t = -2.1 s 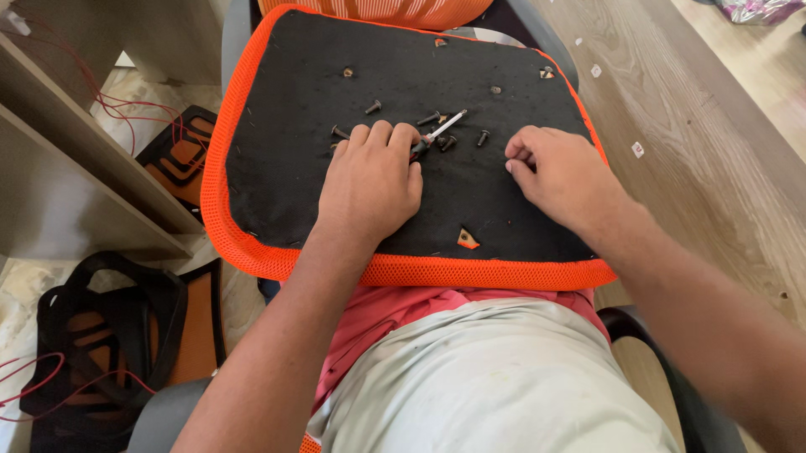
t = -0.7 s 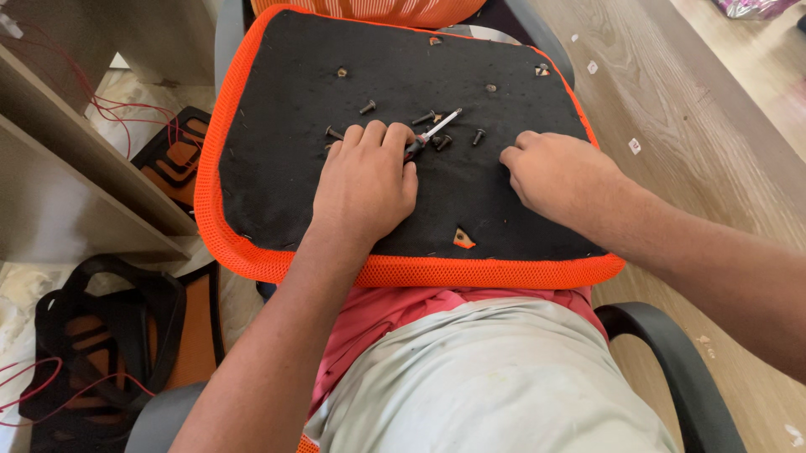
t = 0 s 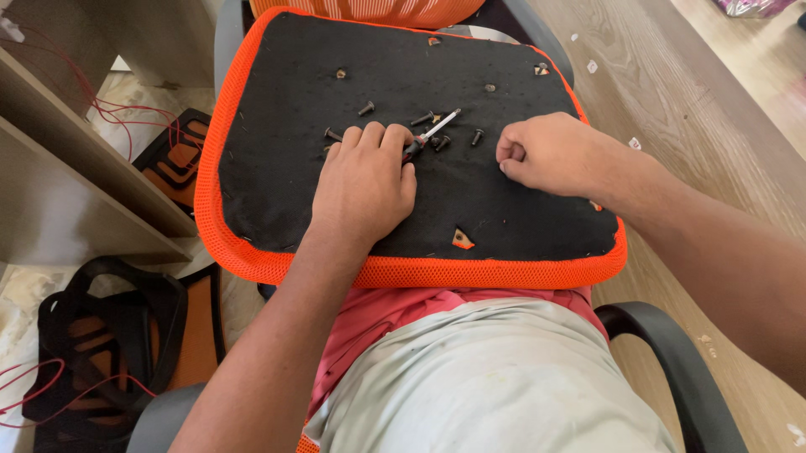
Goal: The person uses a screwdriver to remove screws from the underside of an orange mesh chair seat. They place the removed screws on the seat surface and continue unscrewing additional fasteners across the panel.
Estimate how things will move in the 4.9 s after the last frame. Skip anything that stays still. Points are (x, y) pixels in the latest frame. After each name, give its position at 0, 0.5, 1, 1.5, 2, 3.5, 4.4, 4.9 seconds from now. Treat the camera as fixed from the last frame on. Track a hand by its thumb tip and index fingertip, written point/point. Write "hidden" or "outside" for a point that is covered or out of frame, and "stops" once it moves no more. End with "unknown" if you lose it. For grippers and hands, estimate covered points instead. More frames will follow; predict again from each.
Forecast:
dark metal screw: hidden hidden (516, 162) hidden hidden (508, 149) (460, 100) (398, 85)
right hand: (509, 168)/(509, 161) (508, 176)/(501, 166) (518, 175)/(505, 167) (515, 172)/(509, 163) (521, 178)/(520, 163) (519, 143)/(515, 130) (488, 101)/(485, 88) (443, 146)/(428, 120)

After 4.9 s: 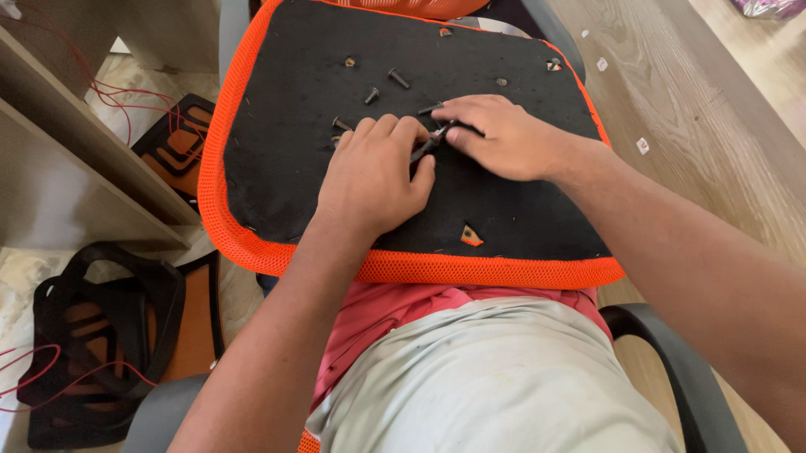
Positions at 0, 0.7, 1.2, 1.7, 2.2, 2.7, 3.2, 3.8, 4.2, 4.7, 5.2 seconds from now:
red and black screwdriver: (427, 145) (424, 149) (422, 142) (407, 128) (409, 128) (407, 130) (407, 133) stops
dark metal screw: hidden hidden (481, 119) hidden hidden hidden hidden (507, 143) stops
dark metal screw: hidden hidden (473, 119) (459, 117) (461, 120) (463, 122) (480, 128) (532, 153) (526, 151) stops
left hand: (425, 159)/(417, 144) (426, 164)/(411, 148) (422, 153)/(407, 149) (408, 138)/(391, 137) (408, 138)/(392, 133) (408, 137)/(393, 135) (411, 141)/(393, 138) stops
right hand: (453, 141)/(439, 114) (453, 150)/(450, 132) (479, 134)/(466, 111) (466, 137)/(465, 107) (440, 123)/(452, 117) (454, 140)/(468, 120) (467, 147)/(484, 125) (522, 162)/(532, 148) (513, 163)/(521, 137) (515, 164)/(529, 143) (513, 163)/(522, 144)

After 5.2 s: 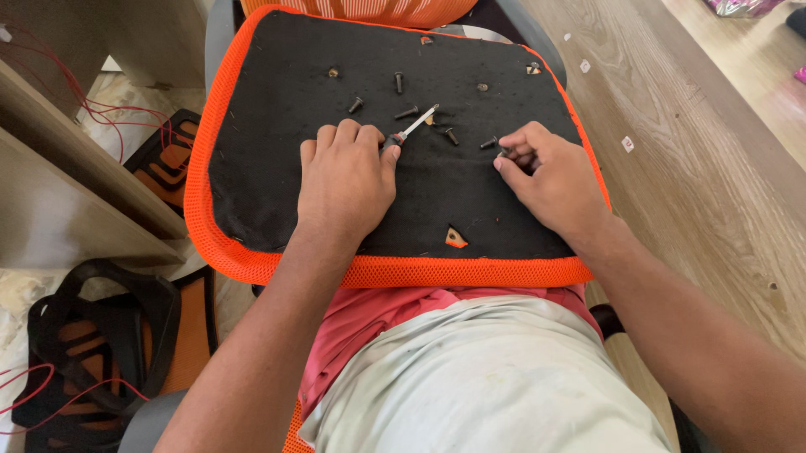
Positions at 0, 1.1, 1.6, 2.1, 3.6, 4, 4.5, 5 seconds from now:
red and black screwdriver: (393, 141) (393, 142) (431, 159) (452, 120) (569, 75) (548, 72) (555, 79) (547, 70)
dark metal screw: (505, 154) hidden hidden hidden (506, 166) stops
left hand: (395, 150)/(377, 146) (395, 152)/(377, 143) (426, 171)/(421, 155) (422, 171)/(451, 101) (414, 180)/(419, 179) stops
right hand: (496, 163)/(504, 144) (504, 169)/(502, 161) (457, 174)/(442, 142) (497, 137)/(480, 128) (526, 127)/(526, 115) (513, 139)/(508, 133) (514, 137)/(501, 126) (521, 130)/(511, 121)

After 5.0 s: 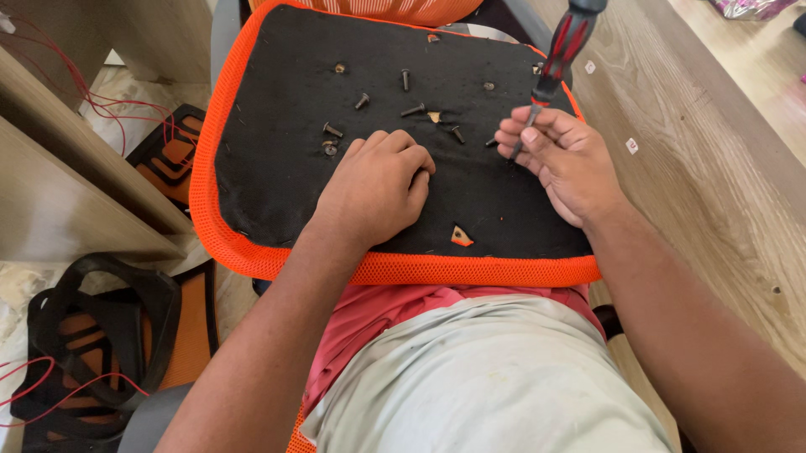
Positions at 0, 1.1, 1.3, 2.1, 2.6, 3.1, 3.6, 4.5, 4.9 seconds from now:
red and black screwdriver: (554, 69) (547, 71) (566, 73) (564, 72) (543, 73) (545, 74) (543, 69) (530, 66) (545, 69)
left hand: (419, 178)/(424, 175) (427, 186)/(424, 179) (424, 183)/(424, 178) (449, 155)/(438, 152) (449, 136)/(431, 137) (449, 136)/(432, 141) (442, 134)/(429, 141) stops
right hand: (527, 129)/(517, 120) (514, 135)/(514, 130) (515, 134)/(518, 129) (518, 133)/(510, 124) (511, 131)/(513, 130) (512, 130)/(521, 126) (511, 128)/(510, 121) (501, 121)/(506, 117) (511, 125)/(508, 119)

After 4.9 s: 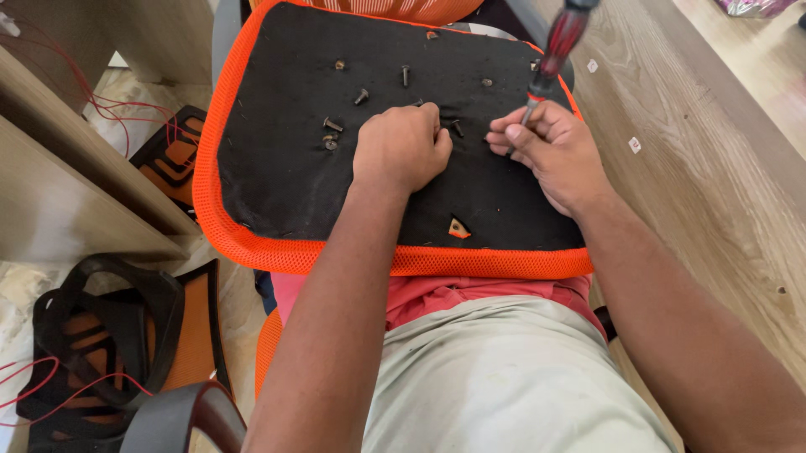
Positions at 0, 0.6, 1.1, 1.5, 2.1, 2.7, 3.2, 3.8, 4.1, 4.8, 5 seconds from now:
red and black screwdriver: (547, 70) (547, 73) (545, 71) (547, 73) (540, 69) (546, 70) (567, 77) (553, 74) (555, 74) (541, 70) (537, 70)

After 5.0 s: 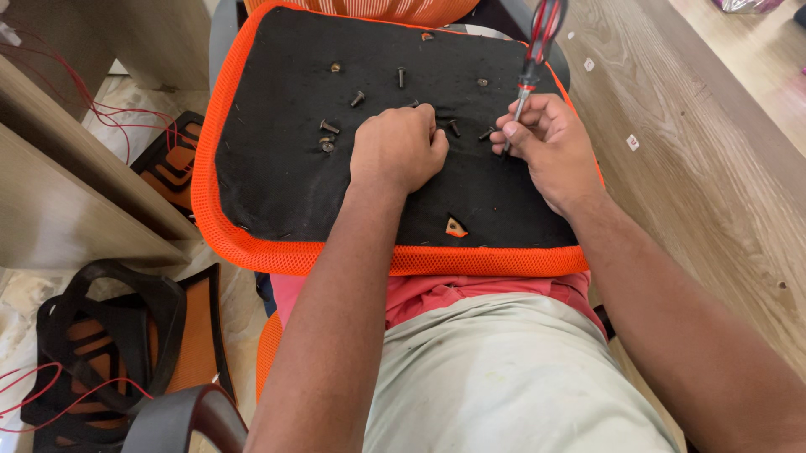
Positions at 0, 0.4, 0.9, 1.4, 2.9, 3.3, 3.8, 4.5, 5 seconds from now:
red and black screwdriver: (531, 67) (541, 69) (523, 69) (549, 70) (538, 68) (536, 70) (540, 71) (556, 73) (539, 73)

